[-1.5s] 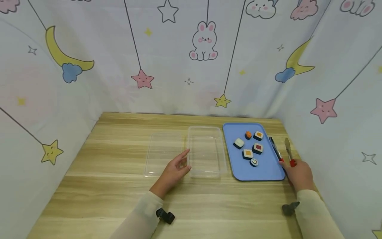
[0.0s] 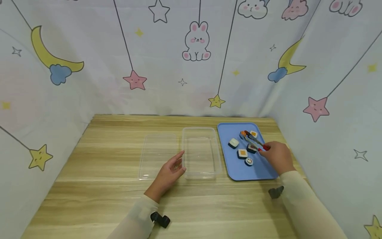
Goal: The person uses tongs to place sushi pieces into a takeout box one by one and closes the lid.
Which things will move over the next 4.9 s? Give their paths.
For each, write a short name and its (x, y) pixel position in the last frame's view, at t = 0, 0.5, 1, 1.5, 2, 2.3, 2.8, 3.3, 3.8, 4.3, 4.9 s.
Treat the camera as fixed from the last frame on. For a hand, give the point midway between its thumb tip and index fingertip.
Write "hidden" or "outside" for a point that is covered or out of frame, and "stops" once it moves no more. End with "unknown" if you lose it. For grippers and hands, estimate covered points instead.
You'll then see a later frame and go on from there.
red-handled metal tongs: (258, 143) (258, 141) (238, 134) (209, 140) (203, 142) (206, 141) (245, 133) (267, 143) (267, 144) (263, 138) (227, 134)
orange roe sushi: (243, 134) (243, 133) (221, 123) (192, 135) (187, 140) stops
square sushi with orange center: (254, 134) (254, 134) (254, 134) (254, 134) (254, 134) (254, 134) (254, 134) (254, 134) (252, 135) (247, 128) (208, 127)
right hand: (257, 150) (257, 148) (240, 140) (211, 143) (206, 148) (208, 145) (244, 138) (266, 148) (267, 150) (263, 145) (230, 139)

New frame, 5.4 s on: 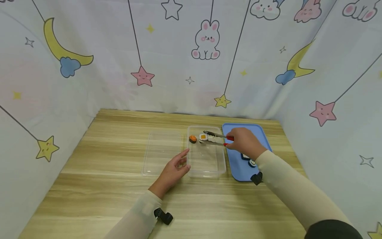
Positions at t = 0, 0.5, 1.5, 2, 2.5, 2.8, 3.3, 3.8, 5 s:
red-handled metal tongs: (221, 140) (217, 141) (255, 147) (255, 149) (253, 144) (247, 134) (219, 140) (212, 148) (270, 154)
square white sushi: (238, 144) (238, 144) (238, 144) (238, 143) (237, 136) (229, 126) (201, 136) (194, 148) (195, 149)
right hand: (222, 143) (220, 146) (255, 152) (255, 154) (254, 149) (249, 140) (221, 144) (214, 153) (270, 160)

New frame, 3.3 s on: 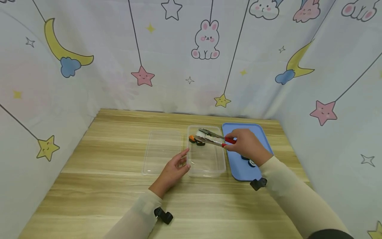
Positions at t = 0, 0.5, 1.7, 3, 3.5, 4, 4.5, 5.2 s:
red-handled metal tongs: (218, 139) (212, 148) (269, 154) (259, 143) (228, 147) (222, 150) (225, 145) (265, 161)
square white sushi: (201, 135) (194, 148) stops
square sushi with red center: (256, 148) (256, 148) (256, 148) (241, 133) (208, 143) (205, 149) stops
right hand: (221, 143) (214, 152) (270, 159) (259, 149) (230, 152) (224, 154) (227, 149) (265, 166)

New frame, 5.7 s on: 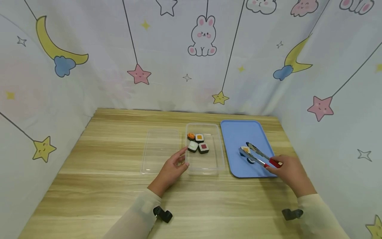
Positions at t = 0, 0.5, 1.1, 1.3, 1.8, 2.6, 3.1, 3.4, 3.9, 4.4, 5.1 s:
red-handled metal tongs: (263, 158) (259, 147) (218, 152) (216, 154) (214, 157) (255, 153) (270, 168) (270, 168) (267, 162) (236, 151) (225, 153)
square sushi with orange center: (245, 151) (240, 138) (199, 149) (195, 153) (194, 158) stops
small round sushi roll: (251, 160) (251, 160) (251, 160) (251, 160) (251, 160) (251, 160) (251, 160) (253, 159) (248, 154) (217, 146) (207, 158)
right hand: (263, 164) (259, 153) (220, 155) (216, 157) (215, 160) (254, 158) (269, 172) (270, 173) (267, 168) (238, 156) (226, 155)

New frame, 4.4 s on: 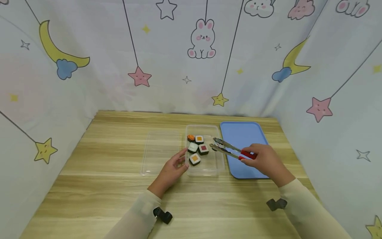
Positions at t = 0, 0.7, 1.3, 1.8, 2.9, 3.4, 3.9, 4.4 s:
red-handled metal tongs: (236, 152) (225, 153) (279, 150) (282, 156) stops
small round sushi roll: (217, 147) (207, 160) stops
clear plastic lid: (162, 153) (162, 153) (162, 153) (162, 153) (163, 153) (163, 153) (161, 152) (169, 138)
left hand: (185, 156) (185, 156) (185, 156) (185, 156) (152, 145) (151, 147) (146, 144) (150, 132)
right hand: (237, 157) (226, 156) (274, 152) (279, 157) (171, 140) (167, 143) (166, 140) (184, 128)

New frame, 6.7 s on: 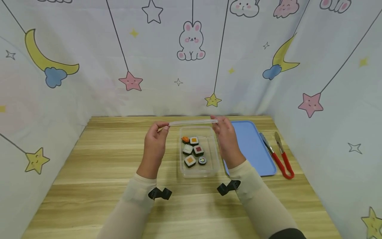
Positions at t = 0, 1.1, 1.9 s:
clear plastic lid: (192, 123) (197, 143) (199, 150)
left hand: (166, 126) (175, 148) (178, 154)
right hand: (212, 121) (212, 143) (211, 149)

